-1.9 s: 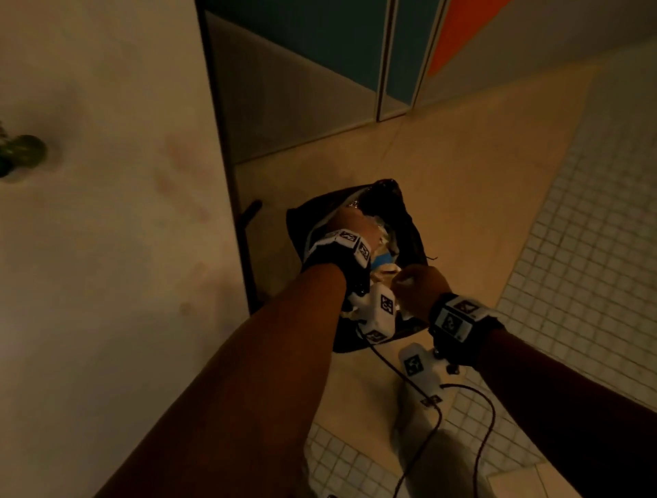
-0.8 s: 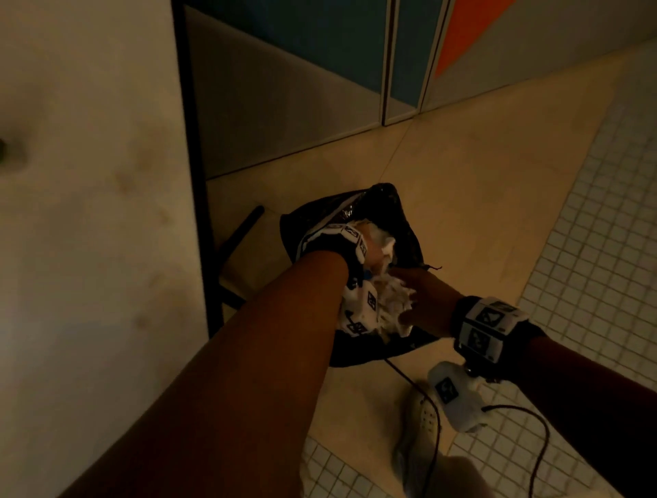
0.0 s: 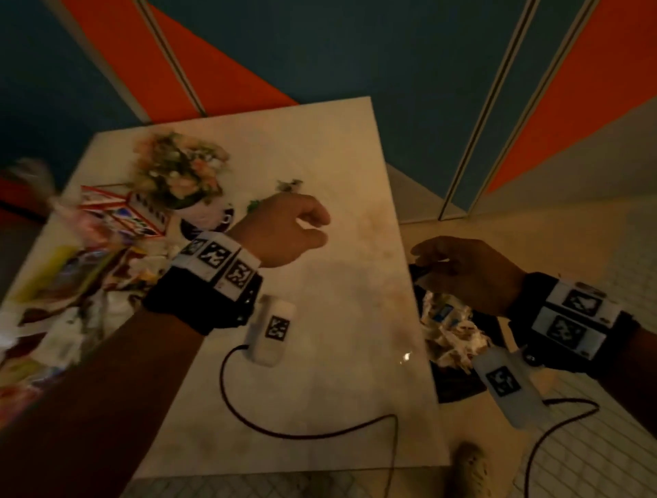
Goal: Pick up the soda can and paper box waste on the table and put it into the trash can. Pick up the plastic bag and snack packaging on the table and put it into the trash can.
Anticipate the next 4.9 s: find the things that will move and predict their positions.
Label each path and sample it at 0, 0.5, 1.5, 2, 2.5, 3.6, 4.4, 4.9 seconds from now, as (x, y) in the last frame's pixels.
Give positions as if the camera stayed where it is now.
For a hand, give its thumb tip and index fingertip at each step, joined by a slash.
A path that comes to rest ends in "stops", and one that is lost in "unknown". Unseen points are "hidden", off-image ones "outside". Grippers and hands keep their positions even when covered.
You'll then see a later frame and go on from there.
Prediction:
red and white plastic bag: (141, 357) (141, 357) (139, 378) (152, 332) (212, 304) (531, 309) (462, 360) (462, 360)
white paper wrapper: hidden (104, 319) (104, 319) (79, 340) (58, 333) (463, 245) (469, 305) hidden
left hand: (331, 233)/(334, 220) (81, 277)/(84, 270) (107, 373)/(93, 355) (91, 357)/(92, 334) (66, 326)/(48, 304) (469, 235)/(463, 203) (466, 297)/(455, 291) (459, 310)/(449, 311)
right hand: (422, 284)/(412, 259) (241, 309)/(244, 283) (127, 362)/(126, 334) (174, 320)/(176, 297) (224, 280)/(222, 272) (549, 301)/(542, 305) (467, 339)/(462, 325) (468, 337)/(461, 333)

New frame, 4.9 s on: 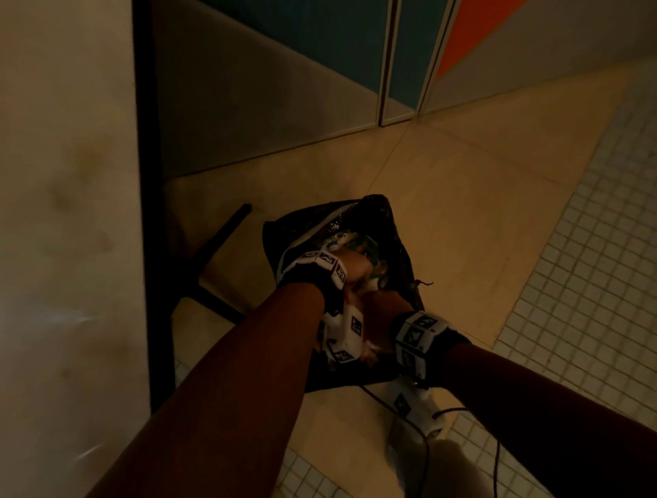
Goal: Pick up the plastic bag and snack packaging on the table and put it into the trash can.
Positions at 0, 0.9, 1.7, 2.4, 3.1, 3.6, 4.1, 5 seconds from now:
red and white plastic bag: (364, 344) (292, 382) stops
left hand: (359, 276)/(351, 274) outside outside outside outside unknown
right hand: (364, 322)/(361, 310) (146, 368)/(150, 268) outside outside outside outside outside outside

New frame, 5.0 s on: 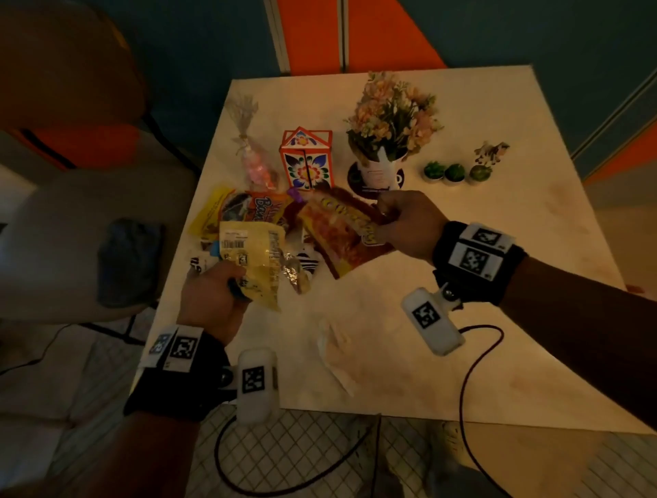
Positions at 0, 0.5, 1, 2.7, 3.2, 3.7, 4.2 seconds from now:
pale yellow and white wrappers: (253, 259) (370, 231) (458, 227) (595, 310) (578, 309) (619, 297) outside
red Cheezy snack bag: (342, 228) (486, 217) (598, 230) (575, 344) (581, 339) (587, 334) (587, 334)
left hand: (240, 268)/(232, 248) (360, 244)/(360, 230) (462, 229)/(454, 209) (605, 281)/(596, 263) (603, 303)/(580, 292) (647, 251)/(630, 252) (625, 206)/(644, 190)
right hand: (371, 234)/(385, 224) (517, 207)/(514, 186) (636, 204)/(641, 213) (606, 312)/(597, 306) unknown

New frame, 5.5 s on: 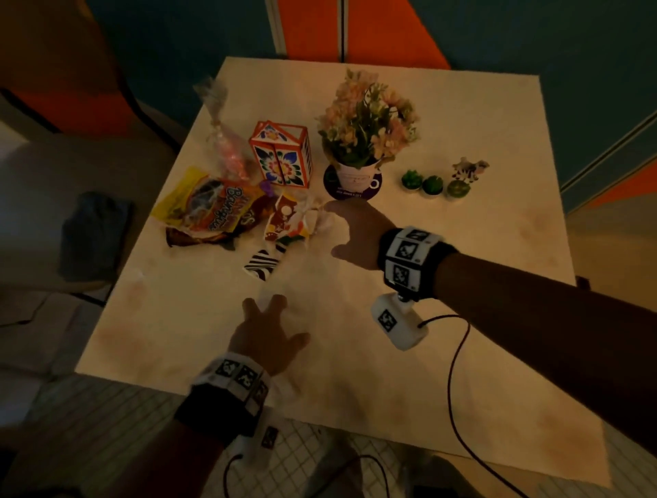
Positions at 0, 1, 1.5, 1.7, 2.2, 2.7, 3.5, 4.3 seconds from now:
black and white striped wrapper: (263, 263) (277, 251) (278, 245) (276, 250) (349, 229) (343, 224) (550, 212) (611, 295)
crumpled tissue and printed wrapper: (296, 218) (291, 214) (338, 206) (359, 212) (464, 224) (585, 253) outside (617, 346)
left hand: (307, 333)/(287, 306) (287, 259)/(269, 243) (265, 262)/(267, 239) (267, 259)/(273, 249) (347, 247)/(349, 210) (340, 243)/(348, 230) (540, 226)/(553, 237) (617, 310)/(586, 283)
right hand: (330, 250)/(327, 204) (294, 227)/(306, 210) (319, 207)/(327, 200) (348, 211)/(349, 199) (458, 227)/(456, 205) (579, 253)/(579, 231) outside (621, 360)/(621, 356)

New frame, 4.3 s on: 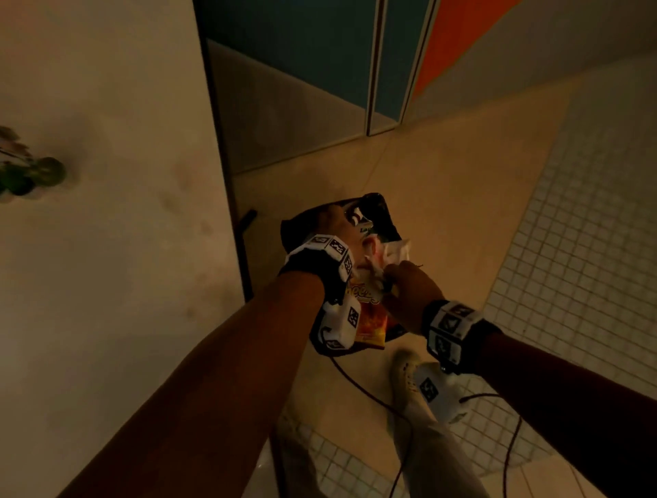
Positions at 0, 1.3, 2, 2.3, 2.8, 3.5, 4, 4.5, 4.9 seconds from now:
crumpled tissue and printed wrapper: (382, 275) (381, 294) (381, 294) (381, 294) hidden hidden hidden hidden hidden
left hand: (363, 236)/(334, 212) (368, 230)/(361, 215) (39, 389)/(69, 360) outside outside outside outside outside outside
right hand: (384, 293)/(383, 288) (377, 288)/(378, 251) (267, 396)/(246, 390) (57, 473)/(70, 449) outside outside outside outside outside

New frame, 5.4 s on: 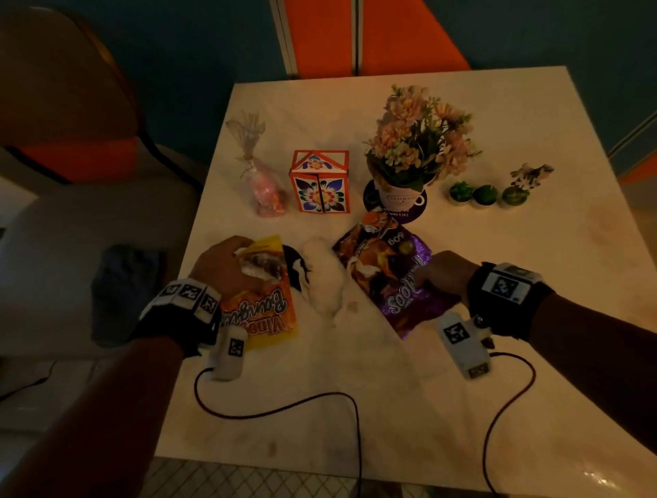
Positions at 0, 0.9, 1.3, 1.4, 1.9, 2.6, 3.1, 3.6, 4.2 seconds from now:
yellow and orange Bangus snack bag: (262, 293) (305, 293) (311, 297) (313, 298) (316, 298) (296, 352) (296, 340) (465, 341) outside
purple snack bag: (393, 273) (374, 265) (429, 257) (432, 257) (392, 251) (446, 289) (532, 318) outside outside
left hand: (270, 286)/(254, 249) (322, 289)/(291, 249) (321, 288)/(308, 266) (323, 289)/(311, 268) (321, 288)/(321, 266) (286, 315)/(278, 314) (285, 305)/(277, 304) (454, 292)/(454, 282) outside
right hand: (414, 286)/(425, 288) (354, 292)/(366, 218) (357, 282)/(360, 236) (360, 275)/(361, 243) (385, 258)/(386, 247) (434, 276)/(414, 231) (517, 277)/(479, 257) outside/(634, 271) outside

